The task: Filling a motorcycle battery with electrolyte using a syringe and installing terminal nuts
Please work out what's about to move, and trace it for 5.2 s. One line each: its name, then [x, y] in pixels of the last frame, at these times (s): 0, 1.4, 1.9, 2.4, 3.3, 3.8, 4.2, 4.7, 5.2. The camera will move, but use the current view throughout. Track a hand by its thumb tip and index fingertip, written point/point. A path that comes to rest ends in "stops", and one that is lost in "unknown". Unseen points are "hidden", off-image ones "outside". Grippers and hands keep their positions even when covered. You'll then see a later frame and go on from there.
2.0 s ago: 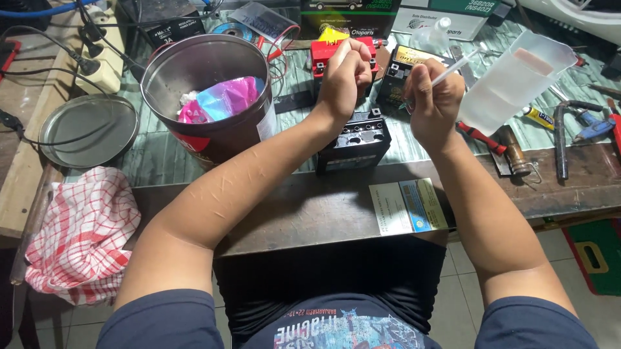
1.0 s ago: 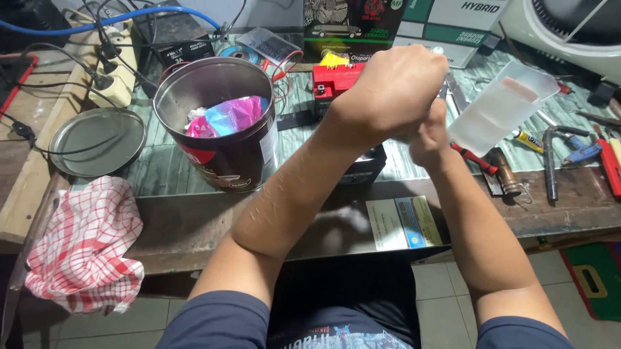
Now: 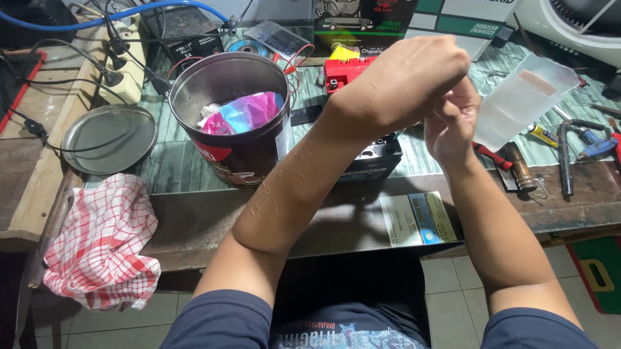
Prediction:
thin clear plastic syringe with needle: hidden [410, 120] [409, 120] [411, 117] [452, 89] [432, 116] [357, 111] [286, 95] [304, 81]
right hand: [438, 99]/[431, 64] [433, 98]/[431, 94] [432, 99]/[428, 88] [427, 102]/[422, 89] [505, 110]/[476, 81] [532, 79]/[439, 93] [440, 66]/[404, 82] [302, 24]/[290, 92] [340, 3]/[324, 65]

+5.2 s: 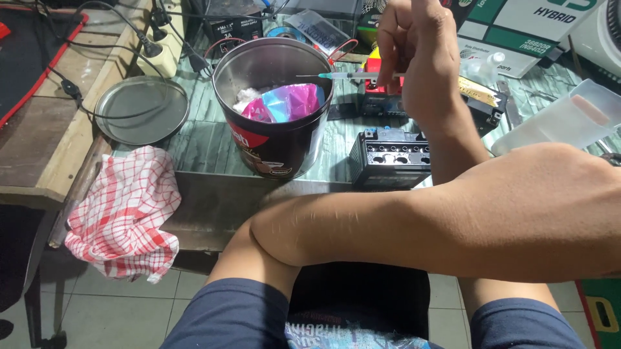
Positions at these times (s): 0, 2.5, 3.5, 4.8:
thin clear plastic syringe with needle: [363, 76] [420, 116] stops
right hand: outside/[384, 62] [436, 110]/[439, 104] [428, 96]/[436, 89] [433, 97]/[453, 72]

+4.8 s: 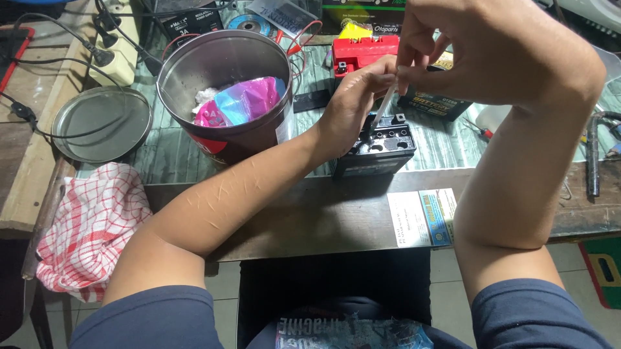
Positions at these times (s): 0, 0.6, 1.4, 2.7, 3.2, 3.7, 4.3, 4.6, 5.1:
thin clear plastic syringe with needle: [386, 101] [391, 95] [385, 96] [200, 2] [203, 17] [204, 26] [312, 53] [357, 65] [423, 82]
left hand: [388, 73]/[397, 92] [387, 77]/[395, 99] [382, 79]/[391, 103] outside/[269, 47] unknown
right hand: [402, 81]/[420, 51] [415, 50]/[448, 42] [429, 18]/[460, 33] outside outside [479, 2]/outside [456, 65]/[485, 28] [474, 52]/[507, 15] [447, 55]/[446, 49]

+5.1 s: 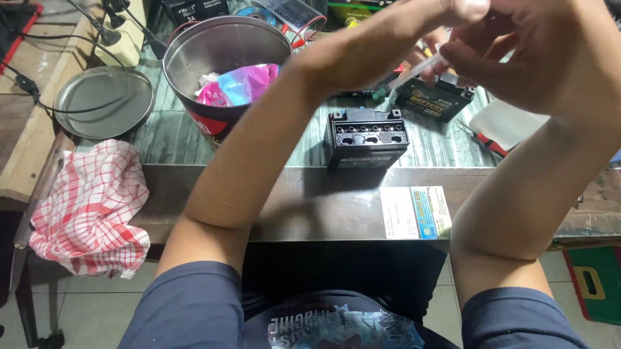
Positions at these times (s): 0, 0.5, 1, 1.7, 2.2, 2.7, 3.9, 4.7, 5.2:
thin clear plastic syringe with needle: [419, 69] [381, 85] [381, 83] [383, 81] [370, 94] [364, 101] [356, 98] stops
left hand: [467, 18]/[474, 57] [350, 53]/[344, 46] [354, 74]/[356, 26] [353, 80]/[358, 37] [387, 86]/[367, 65] [381, 95]/[367, 79] [354, 90]/[350, 81] [353, 91]/[353, 85] [357, 90]/[354, 87]
right hand: [444, 46]/[444, 41] [403, 64]/[408, 58] [397, 65]/[403, 54] [403, 54]/[407, 59] [385, 81]/[402, 68] [387, 86]/[393, 72] [374, 82]/[361, 69] [372, 71]/[371, 66] [376, 61]/[375, 49]

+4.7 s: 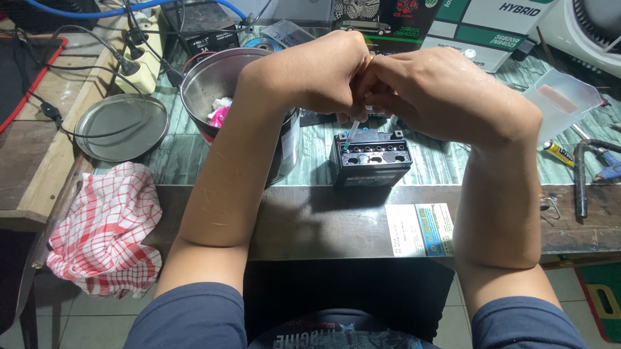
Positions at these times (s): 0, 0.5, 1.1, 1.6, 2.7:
thin clear plastic syringe with needle: [355, 125] [358, 123] [360, 120] [364, 112] [367, 93]
left hand: [352, 120]/[353, 114] [356, 119]/[354, 116] [359, 120]/[356, 123] [367, 124]/[354, 120] [375, 68]/[380, 59]
right hand: [370, 102]/[369, 97] [373, 93]/[372, 82] [375, 77]/[384, 68] [375, 61]/[387, 54] [431, 10]/[420, 44]

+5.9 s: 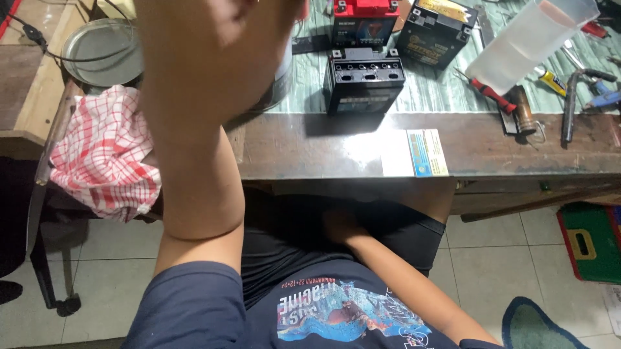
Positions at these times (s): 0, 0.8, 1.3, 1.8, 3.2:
right hand: [325, 230]/[329, 227] [488, 200]/[490, 194] [482, 174]/[502, 147] [475, 180]/[501, 155] [473, 169]/[480, 151]

